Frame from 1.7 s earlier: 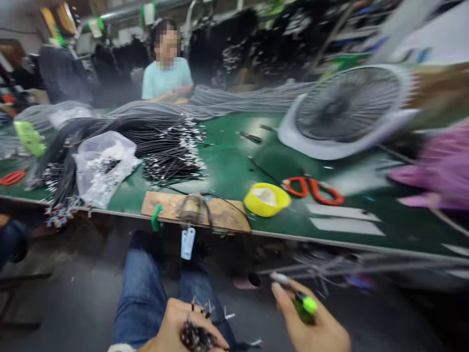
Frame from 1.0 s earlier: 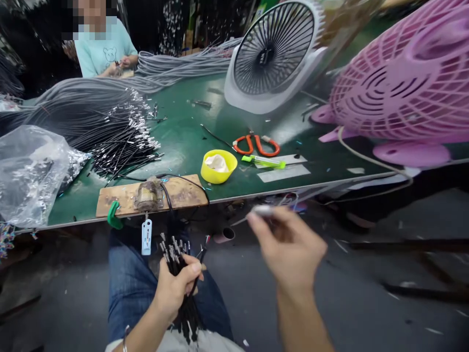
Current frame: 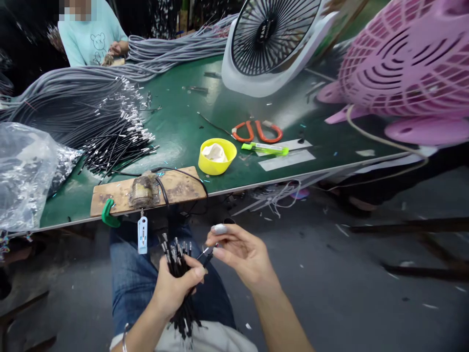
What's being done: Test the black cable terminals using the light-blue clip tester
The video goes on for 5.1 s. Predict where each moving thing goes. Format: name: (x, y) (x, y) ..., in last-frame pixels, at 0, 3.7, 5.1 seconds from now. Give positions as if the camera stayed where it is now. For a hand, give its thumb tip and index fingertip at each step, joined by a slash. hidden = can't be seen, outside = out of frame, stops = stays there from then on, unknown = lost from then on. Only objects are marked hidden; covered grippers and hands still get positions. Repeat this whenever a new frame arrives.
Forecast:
bundle of black cables: (180, 286) (135, 291) (127, 309)
left hand: (205, 265)/(199, 270) (117, 263)/(127, 265) (138, 280)/(146, 287)
right hand: (212, 248)/(211, 232) (159, 274)/(154, 282) (136, 274)/(138, 279)

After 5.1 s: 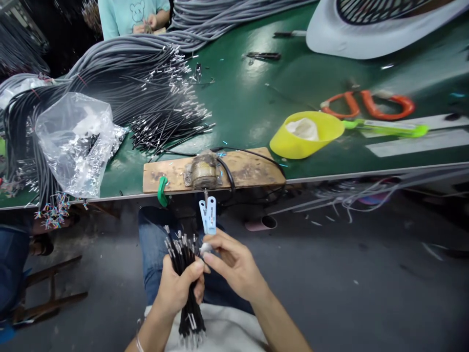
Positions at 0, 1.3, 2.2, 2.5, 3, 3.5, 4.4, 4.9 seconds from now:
bundle of black cables: (187, 286) (191, 273) (184, 263) (178, 260) (184, 252) (184, 261) (194, 271) (190, 273)
left hand: (200, 260)/(204, 269) (203, 250)/(203, 257) (210, 257)/(203, 259) (197, 248)/(196, 253) (205, 238)/(208, 243) (201, 248)/(204, 245) (206, 253)/(207, 259) (210, 254)/(206, 262)
right hand: (203, 254)/(203, 259) (212, 247)/(209, 240) (207, 233)/(207, 240) (209, 195)/(193, 213) (212, 196)/(196, 209) (225, 220)/(218, 225) (206, 241)/(201, 250) (216, 225)/(220, 243)

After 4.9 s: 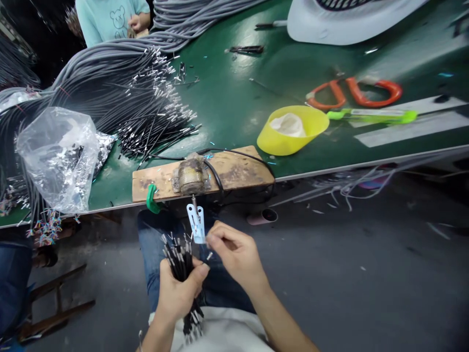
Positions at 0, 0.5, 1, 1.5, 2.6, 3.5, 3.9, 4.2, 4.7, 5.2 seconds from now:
bundle of black cables: (185, 284) (186, 278) (178, 275) (168, 272) (174, 278) (174, 270) (169, 273) (169, 263) (172, 265) (178, 279)
left hand: (204, 262)/(201, 270) (205, 261)/(197, 265) (201, 262)/(200, 268) (192, 260)/(185, 264) (191, 259)/(192, 264) (198, 261)/(199, 263) (199, 265)/(195, 267) (193, 250)/(189, 253) (195, 256)/(193, 256) (197, 265)/(192, 261)
right hand: (206, 233)/(212, 252) (206, 247)/(208, 259) (204, 256)/(195, 261) (192, 208)/(192, 225) (198, 252)/(202, 247) (200, 255)/(192, 254) (211, 214)/(201, 225) (195, 203)/(185, 221) (211, 215)/(200, 224) (186, 249)/(186, 258)

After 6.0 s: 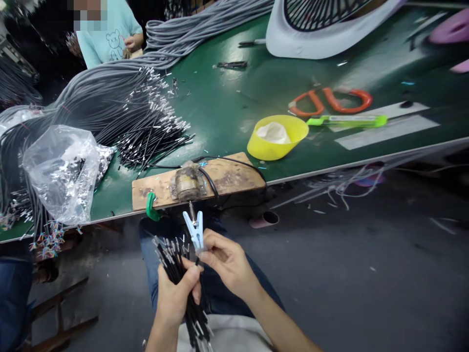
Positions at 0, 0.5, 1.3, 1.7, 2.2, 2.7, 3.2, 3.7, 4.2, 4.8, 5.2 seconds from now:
bundle of black cables: (185, 288) (185, 279) (175, 286) (177, 276) (171, 265) (175, 277) (177, 282) (170, 269) (173, 278) (183, 290) (186, 288)
left hand: (197, 263)/(196, 271) (201, 261)/(201, 270) (189, 265)/(190, 274) (198, 269)/(197, 271) (194, 254)/(192, 254) (195, 268)/(190, 269) (191, 267)/(187, 268) (192, 253)/(190, 255) (191, 259)/(192, 257) (197, 268)/(193, 265) (195, 263)/(202, 273)
right hand: (197, 249)/(202, 261) (202, 246)/(199, 253) (204, 271)/(192, 256) (204, 256)/(193, 255) (199, 215)/(184, 225) (210, 237)/(201, 240) (207, 228)/(203, 236) (194, 214)/(183, 227) (206, 232)/(201, 236) (202, 249)/(208, 267) (199, 245)/(194, 258)

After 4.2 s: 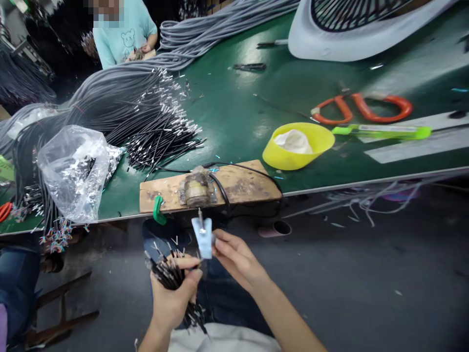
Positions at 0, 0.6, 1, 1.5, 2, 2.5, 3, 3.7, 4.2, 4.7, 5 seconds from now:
bundle of black cables: (178, 285) (188, 298) (192, 296) (190, 298) (181, 284) (174, 281) (182, 274) (187, 284) (197, 299) (194, 296) (189, 289)
left hand: (198, 267)/(199, 264) (203, 276)/(198, 272) (201, 271)/(208, 281) (199, 272)/(201, 280) (207, 277)/(206, 282) (199, 273)/(197, 275) (204, 262)/(203, 263) (211, 277)/(215, 289) (200, 270)/(205, 280) (205, 271)/(205, 285) (215, 274)/(206, 282)
right hand: (215, 240)/(209, 243) (210, 257)/(215, 277) (207, 254)/(201, 266) (204, 261)/(204, 271) (212, 265)/(210, 276) (211, 214)/(209, 240) (210, 217)/(191, 235) (201, 272)/(201, 275) (207, 256)/(202, 267) (210, 263)/(209, 270) (211, 260)/(213, 270)

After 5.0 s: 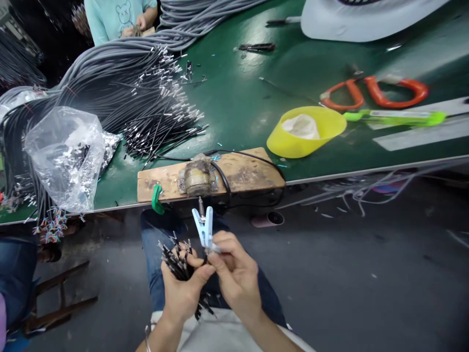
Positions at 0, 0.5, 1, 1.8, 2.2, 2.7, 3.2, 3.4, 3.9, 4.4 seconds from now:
bundle of black cables: (186, 277) (181, 270) (177, 260) (197, 292) (194, 292) (189, 283) (188, 283) (191, 279) (183, 269) (180, 261)
left hand: (212, 262)/(203, 269) (208, 258)/(204, 261) (204, 250)/(202, 256) (217, 279)/(209, 277) (210, 276)/(209, 280) (206, 261)/(201, 262) (199, 256)/(203, 269) (210, 263)/(205, 273) (210, 267)/(207, 268) (204, 251)/(201, 252)
right hand: (209, 249)/(210, 258) (209, 250)/(198, 251) (203, 206)/(189, 218) (190, 268)/(202, 276) (203, 253)/(207, 269) (205, 246)/(202, 261) (203, 249)/(201, 252) (205, 245)/(205, 254) (212, 246)/(207, 250) (207, 210)/(190, 221)

